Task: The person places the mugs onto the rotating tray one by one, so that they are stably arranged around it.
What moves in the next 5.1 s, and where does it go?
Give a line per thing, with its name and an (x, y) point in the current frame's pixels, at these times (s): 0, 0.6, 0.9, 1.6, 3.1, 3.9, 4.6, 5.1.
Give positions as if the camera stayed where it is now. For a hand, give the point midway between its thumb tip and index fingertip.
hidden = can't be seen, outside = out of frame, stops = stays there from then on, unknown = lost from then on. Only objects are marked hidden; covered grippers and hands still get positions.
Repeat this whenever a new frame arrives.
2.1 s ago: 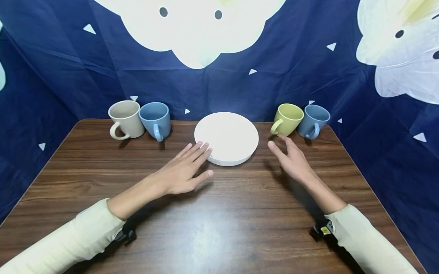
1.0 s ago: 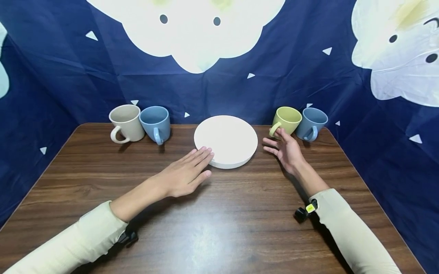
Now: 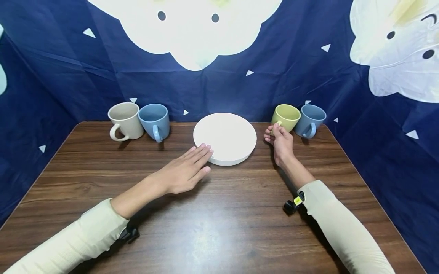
green mug: (286, 119) (289, 119) (289, 120) (281, 123) (274, 125) (266, 125) (258, 127) (250, 130)
right hand: (267, 125) (277, 129) (277, 130) (275, 136) (271, 139) (264, 141) (256, 143) (250, 145)

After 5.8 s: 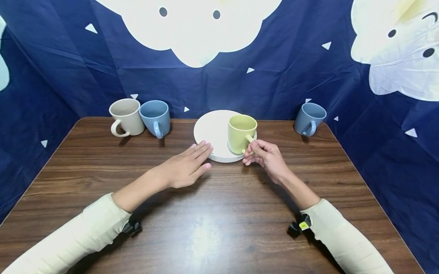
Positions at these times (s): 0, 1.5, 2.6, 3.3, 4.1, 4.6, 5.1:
green mug: (242, 133) (241, 132) (232, 139) stops
right hand: (244, 148) (249, 139) (245, 141) (245, 140) (269, 133) (285, 130) (300, 128)

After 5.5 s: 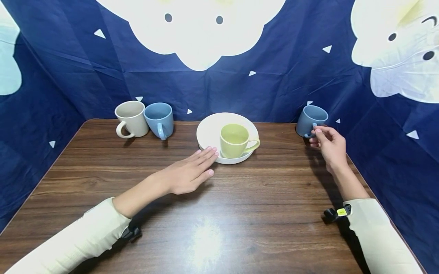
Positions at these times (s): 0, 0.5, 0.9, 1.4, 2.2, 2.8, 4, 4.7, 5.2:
green mug: (235, 141) (235, 141) (235, 141) (235, 141) (235, 141) (235, 141) hidden hidden (225, 140)
left hand: (209, 164) (213, 167) (217, 172) (220, 174) (224, 175) unknown
right hand: (311, 128) (316, 129) (314, 131) (312, 130) (307, 129) (306, 128) (307, 131) (306, 133) (303, 134)

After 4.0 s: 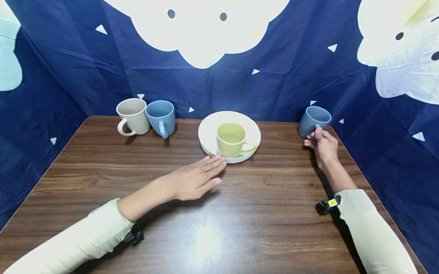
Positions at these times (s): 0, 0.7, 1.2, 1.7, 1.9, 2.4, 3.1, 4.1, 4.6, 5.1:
green mug: hidden hidden (227, 139) (226, 139) (226, 139) (224, 138) (221, 137) (217, 135) (213, 133) (211, 129)
blue mug: (315, 121) (313, 122) (307, 123) (301, 124) (298, 124) (291, 125) (284, 127) (282, 127) (281, 126) (278, 125)
right hand: (311, 131) (309, 133) (306, 134) (300, 136) (297, 136) (292, 139) (288, 143) unknown

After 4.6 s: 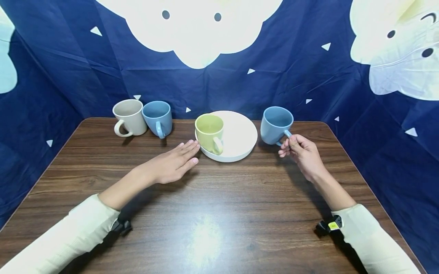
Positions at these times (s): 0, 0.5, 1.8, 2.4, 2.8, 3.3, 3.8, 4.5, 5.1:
blue mug: (276, 125) (274, 124) (258, 122) (251, 124) (246, 125) (245, 127) (244, 128) (241, 130) (236, 133)
left hand: (192, 153) (189, 148) (187, 148) (189, 152) (192, 160) (202, 170) (212, 172) (212, 170) unknown
right hand: (282, 141) (281, 139) (265, 136) (259, 138) (255, 139) (253, 140) (252, 141) (249, 144) (244, 145)

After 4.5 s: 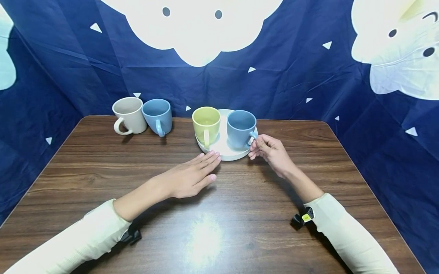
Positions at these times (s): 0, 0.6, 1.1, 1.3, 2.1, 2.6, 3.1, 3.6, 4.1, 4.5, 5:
blue mug: (241, 129) (236, 131) (238, 131) (238, 131) (231, 136) stops
right hand: (249, 143) (244, 144) (245, 139) (246, 137) (241, 137) (241, 138) (244, 136) (256, 136) (258, 138) (257, 136) (255, 135)

